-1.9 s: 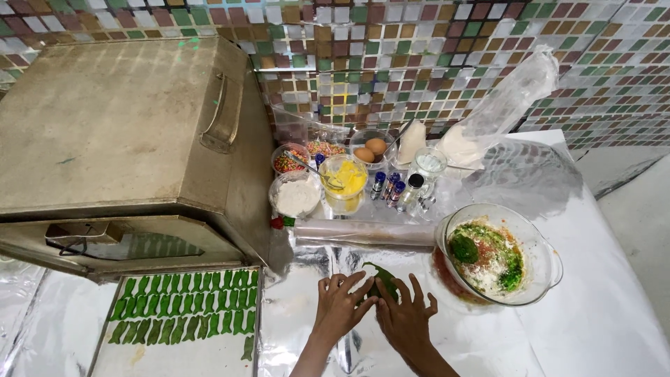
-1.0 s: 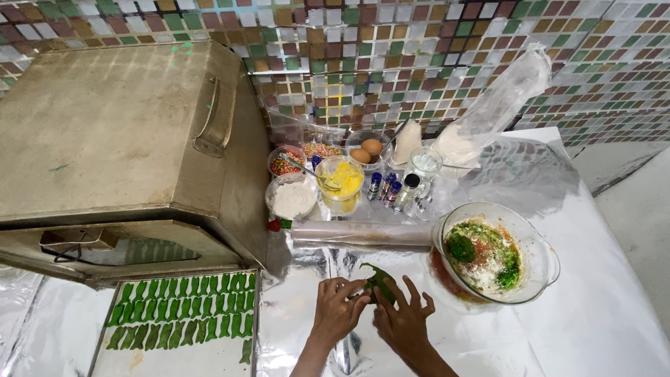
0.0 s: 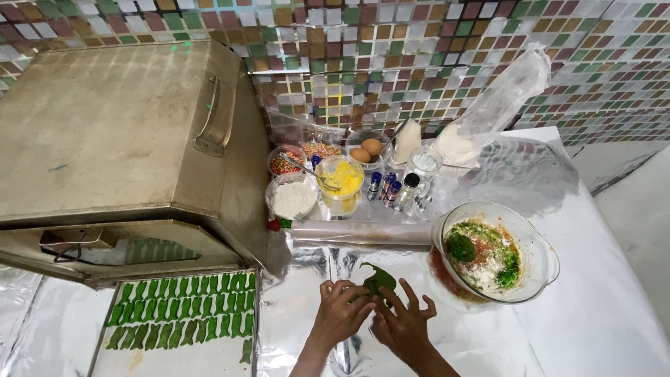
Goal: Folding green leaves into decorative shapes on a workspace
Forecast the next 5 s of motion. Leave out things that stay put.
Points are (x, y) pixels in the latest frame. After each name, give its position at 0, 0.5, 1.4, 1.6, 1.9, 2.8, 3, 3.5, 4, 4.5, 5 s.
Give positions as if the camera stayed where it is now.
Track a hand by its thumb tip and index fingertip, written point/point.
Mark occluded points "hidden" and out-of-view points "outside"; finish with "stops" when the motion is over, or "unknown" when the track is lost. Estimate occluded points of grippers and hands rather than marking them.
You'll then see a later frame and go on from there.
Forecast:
left hand: (375, 302)/(369, 300) (376, 304)/(373, 275) (378, 304)/(374, 275) (379, 303)/(376, 271) (378, 303)/(376, 274) (377, 304)/(371, 273) (378, 306)/(370, 271) (378, 303)/(369, 272) (375, 299)/(372, 276) (369, 292)/(370, 280) (377, 297)/(370, 292)
right hand: (381, 313)/(374, 299) (385, 308)/(384, 304) (386, 304)/(386, 286) (389, 299)/(388, 282) (388, 302)/(382, 283) (381, 301)/(376, 281) (381, 304)/(375, 287) (382, 306)/(377, 293) (384, 308)/(376, 295) stops

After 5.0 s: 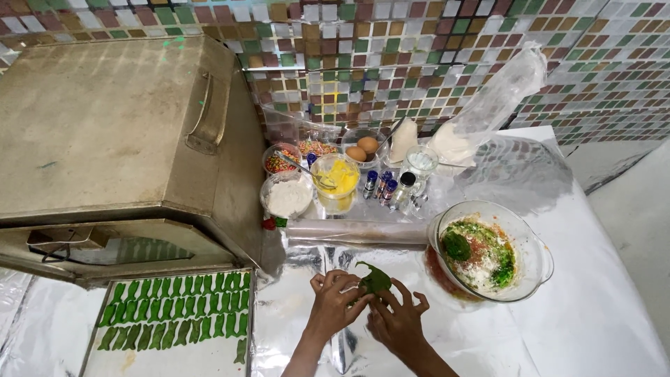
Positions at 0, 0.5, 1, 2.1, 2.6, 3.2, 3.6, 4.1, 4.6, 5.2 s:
left hand: (373, 297)/(366, 291) (364, 293)/(364, 286) (365, 294)/(365, 278) (374, 304)/(365, 281) (360, 289)/(351, 264) (366, 308)/(359, 292) (362, 298)/(356, 296) (358, 289)/(360, 296) (351, 297)/(355, 287) (365, 306)/(363, 303)
right hand: (378, 309)/(371, 300) (378, 301)/(372, 289) (378, 295)/(372, 274) (382, 293)/(386, 271) (382, 293)/(386, 271) (375, 305)/(376, 292) (374, 303)/(377, 296) (376, 299)/(376, 297) (377, 303)/(376, 302) (376, 303)/(374, 302)

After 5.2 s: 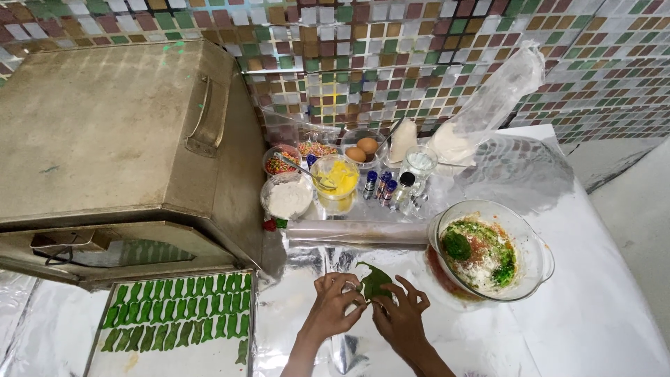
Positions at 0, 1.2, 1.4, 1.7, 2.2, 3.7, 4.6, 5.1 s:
left hand: (366, 306)/(364, 303) (353, 284)/(351, 276) (357, 276)/(357, 271) (350, 282)/(352, 280) (354, 282)/(356, 279) (368, 286)/(369, 284) (360, 286)/(362, 282) (360, 283)/(362, 282)
right hand: (376, 303)/(374, 301) (387, 301)/(380, 294) (386, 292)/(381, 279) (380, 284)/(366, 274) (375, 280)/(366, 280) (382, 277)/(374, 276) (370, 285)/(367, 272) (372, 292)/(368, 272)

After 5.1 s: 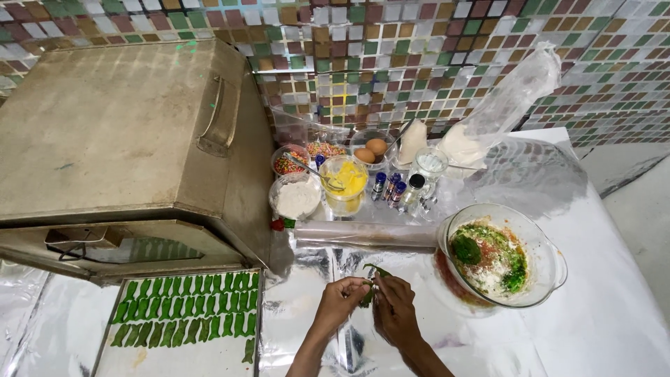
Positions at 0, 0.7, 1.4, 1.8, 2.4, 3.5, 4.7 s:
small shaped green piece: (366, 298) (365, 298) (348, 313) (302, 320) (232, 348) (238, 351) (238, 350)
left hand: (368, 286)/(370, 284) (367, 288)/(368, 286) (355, 304)/(356, 306) (294, 312)/(307, 311) (230, 344)/(229, 339) (240, 346)/(234, 343) (240, 345)/(232, 342)
right hand: (380, 295)/(376, 275) (377, 297)/(372, 281) (377, 313)/(362, 294) (371, 306)/(366, 289) (372, 309)/(367, 289) (367, 309)/(362, 291) (367, 311)/(361, 292)

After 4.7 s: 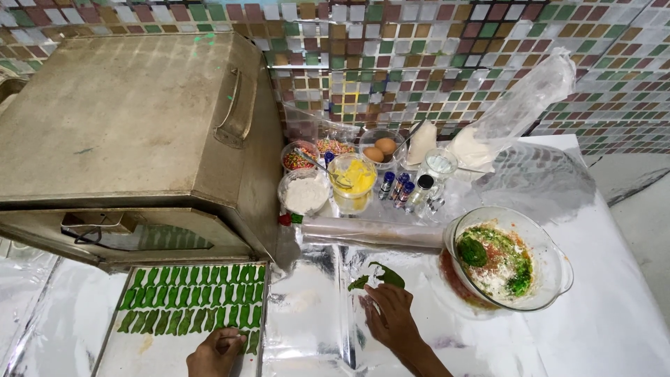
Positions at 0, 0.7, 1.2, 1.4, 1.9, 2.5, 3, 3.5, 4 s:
left hand: (244, 337)/(236, 334) (249, 329)/(249, 327) (296, 319)/(297, 312) (314, 313)/(313, 312) (339, 299)/(343, 292) (358, 293)/(362, 286) (348, 274)/(354, 268) (360, 290)/(364, 283) (337, 271)/(338, 260)
right hand: (372, 309)/(367, 289) (375, 303)/(371, 287) (389, 292)/(385, 275) (389, 291)/(386, 273) (372, 295)/(375, 273) (384, 291)/(385, 269) (384, 290)/(384, 269) (386, 289)/(393, 273) (380, 286)/(376, 272)

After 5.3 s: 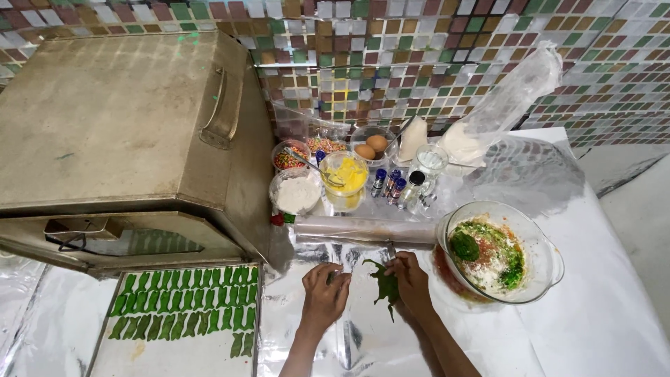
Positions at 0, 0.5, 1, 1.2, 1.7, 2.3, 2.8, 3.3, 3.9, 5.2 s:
left hand: (347, 281)/(349, 276) (347, 282)/(349, 275) (348, 282)/(349, 275) (353, 284)/(353, 277) (379, 288)/(378, 269) (383, 291)/(381, 270) (384, 288)/(380, 271) stops
right hand: (397, 261)/(393, 257) (400, 292)/(394, 286) (395, 293)/(388, 289) (392, 294)/(389, 288) (400, 286)/(393, 268) (392, 289)/(390, 270) (390, 287)/(391, 272) (389, 290)/(401, 264) (393, 289)/(393, 273) (390, 300)/(387, 292)

